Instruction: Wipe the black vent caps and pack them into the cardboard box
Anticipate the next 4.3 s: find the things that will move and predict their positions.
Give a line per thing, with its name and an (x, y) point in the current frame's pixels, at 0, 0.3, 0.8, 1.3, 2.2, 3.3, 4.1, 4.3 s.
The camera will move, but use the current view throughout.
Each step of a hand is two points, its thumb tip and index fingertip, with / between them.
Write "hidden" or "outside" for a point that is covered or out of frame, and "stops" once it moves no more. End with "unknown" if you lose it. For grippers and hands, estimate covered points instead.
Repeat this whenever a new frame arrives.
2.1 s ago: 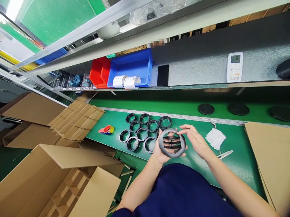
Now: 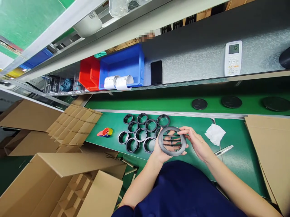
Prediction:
black round vent cap: (172, 141) (172, 142) (165, 138) (166, 120) (181, 123) stops
black round vent cap: (199, 104) (199, 104) (199, 104) (199, 104) hidden (165, 145) (160, 149) (159, 157)
left hand: (162, 128)/(179, 130) (163, 131)/(176, 134) (157, 135)/(168, 137) (155, 140)/(159, 142) (162, 134)/(164, 134) (153, 137)/(163, 134) (150, 141)/(160, 142) (153, 146)/(159, 148)
right hand: (190, 131)/(179, 134) (182, 143)/(174, 135) (166, 146)/(162, 126) (165, 127)/(167, 114) unknown

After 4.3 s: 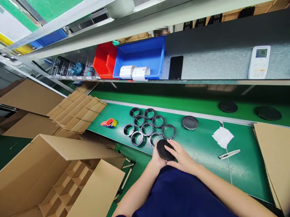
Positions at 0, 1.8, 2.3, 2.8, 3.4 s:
black round vent cap: (166, 150) (177, 131) stops
black round vent cap: (228, 107) (217, 99) (172, 123) (168, 139) (165, 147)
right hand: (167, 166)/(164, 145) (214, 100)/(214, 102) (178, 128)/(175, 137) (173, 136)/(166, 133) (178, 139)/(168, 139)

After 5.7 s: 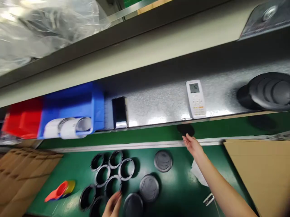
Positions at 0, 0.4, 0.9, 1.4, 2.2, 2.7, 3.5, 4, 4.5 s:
black round vent cap: (133, 206) (133, 206) (133, 206) (133, 206) (133, 206) (133, 206) (128, 216) outside hidden
black round vent cap: (186, 130) (129, 202) outside outside outside (120, 197) (129, 169) hidden hidden
left hand: (124, 190)/(121, 189) (105, 208)/(130, 192) outside outside outside outside/(117, 209) outside/(128, 212) unknown
right hand: (186, 134)/(187, 136) outside outside outside outside (119, 216)/(117, 184) (127, 177)/(129, 161) unknown

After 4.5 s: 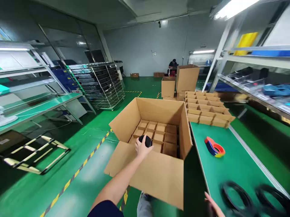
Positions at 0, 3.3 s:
black round vent cap: (146, 141) (147, 119)
left hand: (152, 148)/(146, 136) (163, 145)/(163, 133)

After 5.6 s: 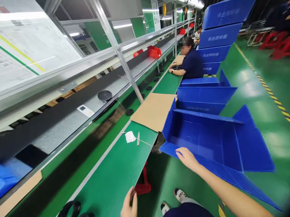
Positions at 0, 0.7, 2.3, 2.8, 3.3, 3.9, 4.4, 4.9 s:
silver utility knife: (138, 139) (136, 135) outside outside (274, 147) (269, 131) (264, 116) (258, 115)
blue corrugated plastic box: (213, 145) (194, 134) (229, 137) (274, 141) (219, 131) (220, 128) (227, 129) (240, 133)
right hand: (178, 154)/(175, 154) (160, 155)/(160, 159) outside outside (251, 148)/(244, 141) (255, 133)/(245, 132) (253, 124)/(247, 129) (246, 124)/(234, 122)

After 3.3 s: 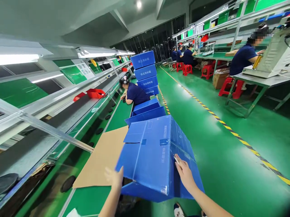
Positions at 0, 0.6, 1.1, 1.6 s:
silver utility knife: (177, 160) (170, 148) (165, 136) (167, 134)
blue corrugated plastic box: (156, 157) (156, 154) (160, 152) (170, 149)
right hand: (176, 163)/(174, 155) (173, 148)/(171, 148) (170, 141)/(171, 144) (169, 141)/(165, 141)

